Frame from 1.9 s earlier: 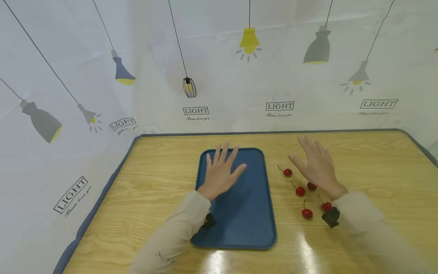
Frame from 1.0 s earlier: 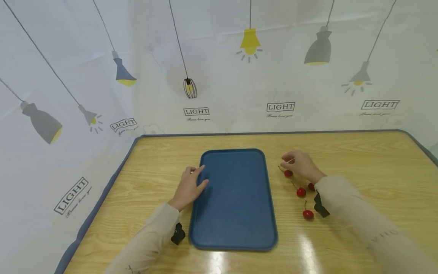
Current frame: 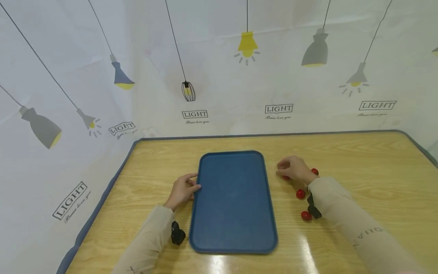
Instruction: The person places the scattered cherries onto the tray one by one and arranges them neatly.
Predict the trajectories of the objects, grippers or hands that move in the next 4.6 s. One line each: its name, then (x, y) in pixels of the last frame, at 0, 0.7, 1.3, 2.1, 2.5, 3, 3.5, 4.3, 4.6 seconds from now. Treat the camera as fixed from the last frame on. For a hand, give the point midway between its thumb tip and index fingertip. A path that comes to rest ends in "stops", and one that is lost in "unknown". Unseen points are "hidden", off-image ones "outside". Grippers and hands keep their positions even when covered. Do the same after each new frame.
red cherry: (287, 177) (287, 177) (288, 177) (286, 178) (284, 179) (281, 176) (261, 174) (226, 178) (216, 181)
right hand: (275, 167) (275, 169) (276, 168) (274, 166) (275, 166) (273, 162) (256, 161) (223, 165) (215, 167)

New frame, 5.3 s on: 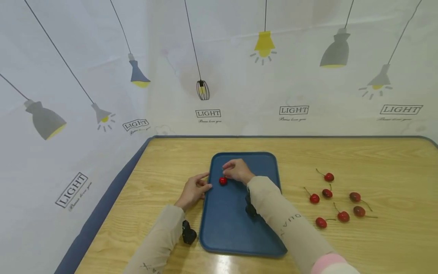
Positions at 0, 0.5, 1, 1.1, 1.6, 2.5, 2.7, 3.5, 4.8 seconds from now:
right hand: (223, 169) (222, 170) (221, 170) (221, 171) (221, 171) (230, 168) (248, 167) (310, 158) (312, 170)

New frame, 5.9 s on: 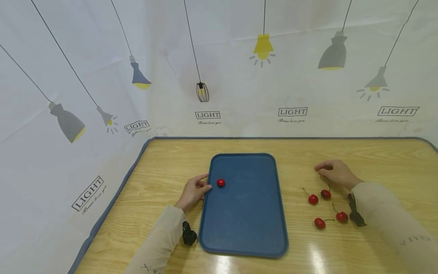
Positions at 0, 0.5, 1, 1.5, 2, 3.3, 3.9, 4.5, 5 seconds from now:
red cherry: hidden hidden (326, 178) (320, 175) (316, 177) (273, 178) (251, 180) (236, 182) (233, 183)
right hand: (312, 168) (311, 168) (309, 166) (306, 164) (305, 165) (266, 163) (246, 165) (234, 168) (232, 170)

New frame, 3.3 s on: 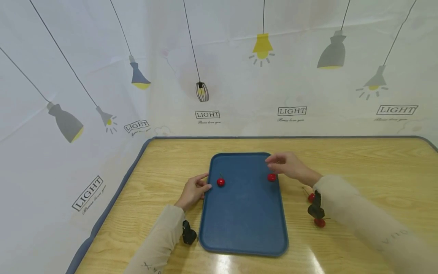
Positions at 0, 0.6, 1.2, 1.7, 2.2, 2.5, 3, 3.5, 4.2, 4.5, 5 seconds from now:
red cherry: (272, 177) (251, 179) (236, 182) (233, 183) stops
right hand: (265, 163) (246, 164) (234, 168) (232, 170) stops

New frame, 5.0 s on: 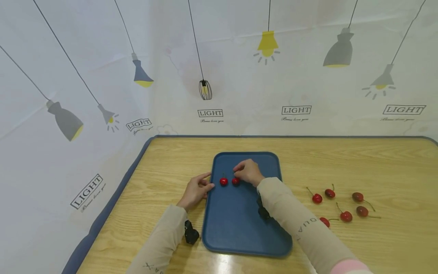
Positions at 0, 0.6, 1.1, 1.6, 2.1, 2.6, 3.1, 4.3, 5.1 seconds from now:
right hand: (234, 171) (235, 169) (242, 168) (276, 168) (314, 169) (327, 178) (329, 184) (319, 183) (317, 185)

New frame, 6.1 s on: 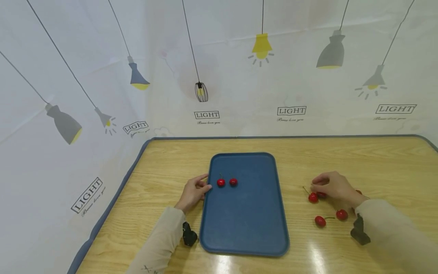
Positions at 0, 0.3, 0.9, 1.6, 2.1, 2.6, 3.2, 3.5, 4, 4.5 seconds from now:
red cherry: (322, 195) (323, 196) (326, 197) (327, 198) (325, 198) (322, 191) (304, 182) (287, 181) (262, 181) (249, 181)
right hand: (307, 184) (308, 184) (310, 185) (309, 184) (309, 182) (312, 174) (297, 165) (281, 164) (256, 166) (246, 167)

